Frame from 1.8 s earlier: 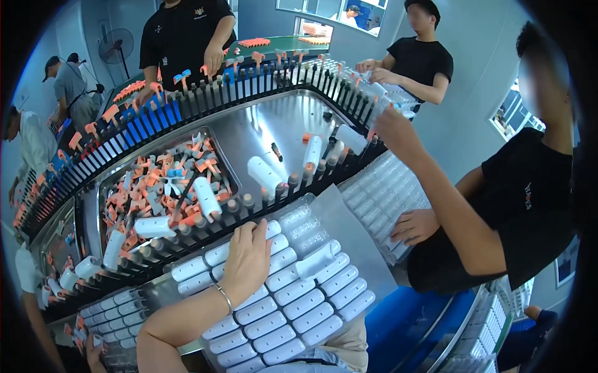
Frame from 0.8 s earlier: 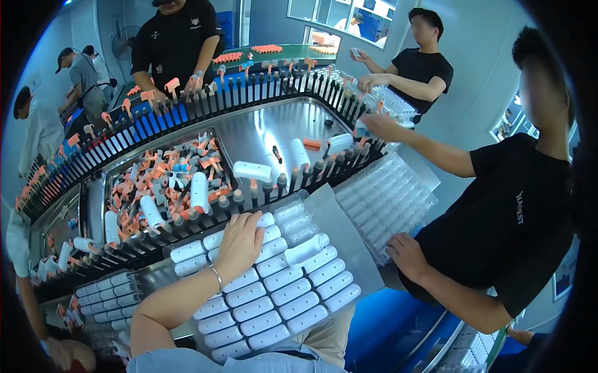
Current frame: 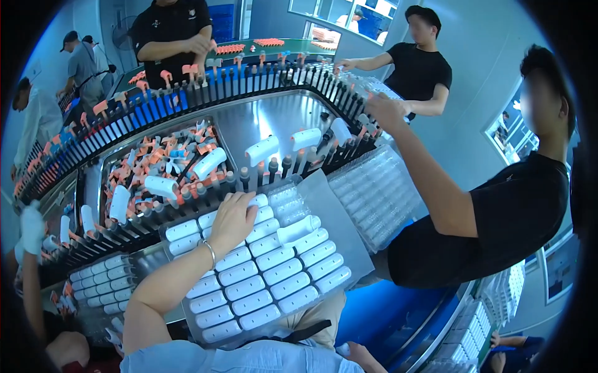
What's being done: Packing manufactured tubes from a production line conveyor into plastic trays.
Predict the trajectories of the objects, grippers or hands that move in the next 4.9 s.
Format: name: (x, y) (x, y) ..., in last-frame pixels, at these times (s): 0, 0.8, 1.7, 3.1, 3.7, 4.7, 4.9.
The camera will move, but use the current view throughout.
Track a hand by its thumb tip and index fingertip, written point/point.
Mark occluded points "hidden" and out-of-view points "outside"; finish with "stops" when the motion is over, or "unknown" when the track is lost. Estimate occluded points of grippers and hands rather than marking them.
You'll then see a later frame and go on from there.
white plastic tube shell: hidden (354, 299) (345, 292) hidden (208, 171) stops
white plastic tube shell: (257, 201) (260, 199) (256, 211) hidden (222, 215) (268, 215) (260, 219)
white plastic tube shell: (299, 229) (299, 229) (299, 229) hidden (286, 233) (297, 252) (286, 257)
left hand: (254, 208)/(253, 195) (262, 207)/(254, 190) (265, 214)/(252, 199) (188, 228)/(186, 227) (216, 222)/(214, 210) (278, 226)/(267, 209) (270, 230)/(260, 212)
right hand: (341, 348)/(344, 342) (351, 302)/(362, 272) (337, 299)/(343, 275) (218, 164)/(227, 156) (283, 242)/(276, 224) (291, 247)/(294, 234) (277, 252)/(282, 239)

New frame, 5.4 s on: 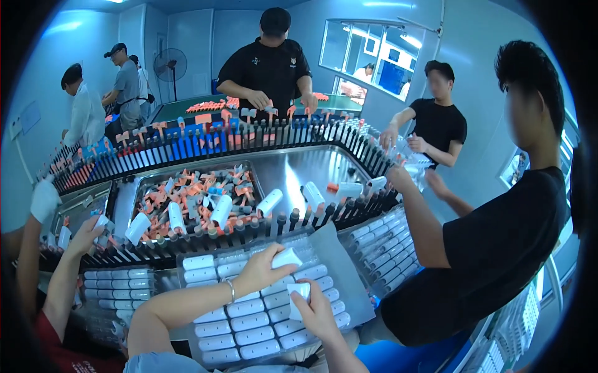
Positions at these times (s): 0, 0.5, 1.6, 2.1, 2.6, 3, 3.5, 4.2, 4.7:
white plastic tube shell: (286, 258) (314, 250) (304, 249) (306, 251) (310, 254) (311, 254) (310, 254) (307, 254) hidden
white plastic tube shell: (299, 300) (308, 296) (307, 291) (308, 289) (310, 286) (304, 287) (303, 287) (299, 289) (297, 287)
left hand: (296, 269)/(285, 253) (324, 255)/(314, 244) (312, 255)/(308, 245) (314, 257)/(308, 246) (319, 260)/(310, 250) stops
right hand: (294, 294)/(300, 281) (305, 288)/(306, 278) (313, 284)/(312, 275) (314, 287)/(309, 277) (305, 300)/(314, 276) (296, 302)/(304, 285) (294, 301)/(301, 285) (298, 295)/(299, 283) (296, 293)/(298, 282)

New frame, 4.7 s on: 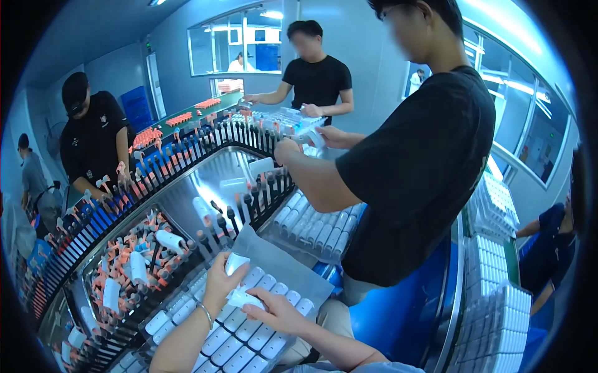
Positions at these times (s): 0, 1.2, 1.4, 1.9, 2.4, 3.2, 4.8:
white plastic tube shell: hidden (240, 263) (239, 263) (240, 266) (207, 263) hidden hidden
white plastic tube shell: (246, 300) (251, 300) (261, 277) (243, 189) (192, 217) (192, 217) hidden
right hand: (246, 307)/(244, 295) (251, 309)/(249, 294) (258, 285)/(258, 267) (238, 190)/(247, 186) (195, 217)/(198, 211) (239, 305)/(229, 296) (204, 225)/(204, 226)

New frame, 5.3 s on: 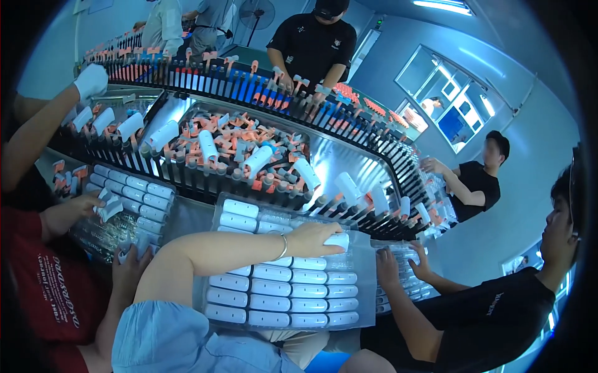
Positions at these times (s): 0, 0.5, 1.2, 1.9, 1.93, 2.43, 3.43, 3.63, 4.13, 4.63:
white plastic tube shell: hidden hidden (354, 297) (340, 297) stops
right hand: (372, 261)/(372, 250) (412, 224)/(412, 224) (348, 301)/(361, 283) (338, 298)/(346, 284) (338, 297)/(345, 284) (329, 296)/(338, 283) stops

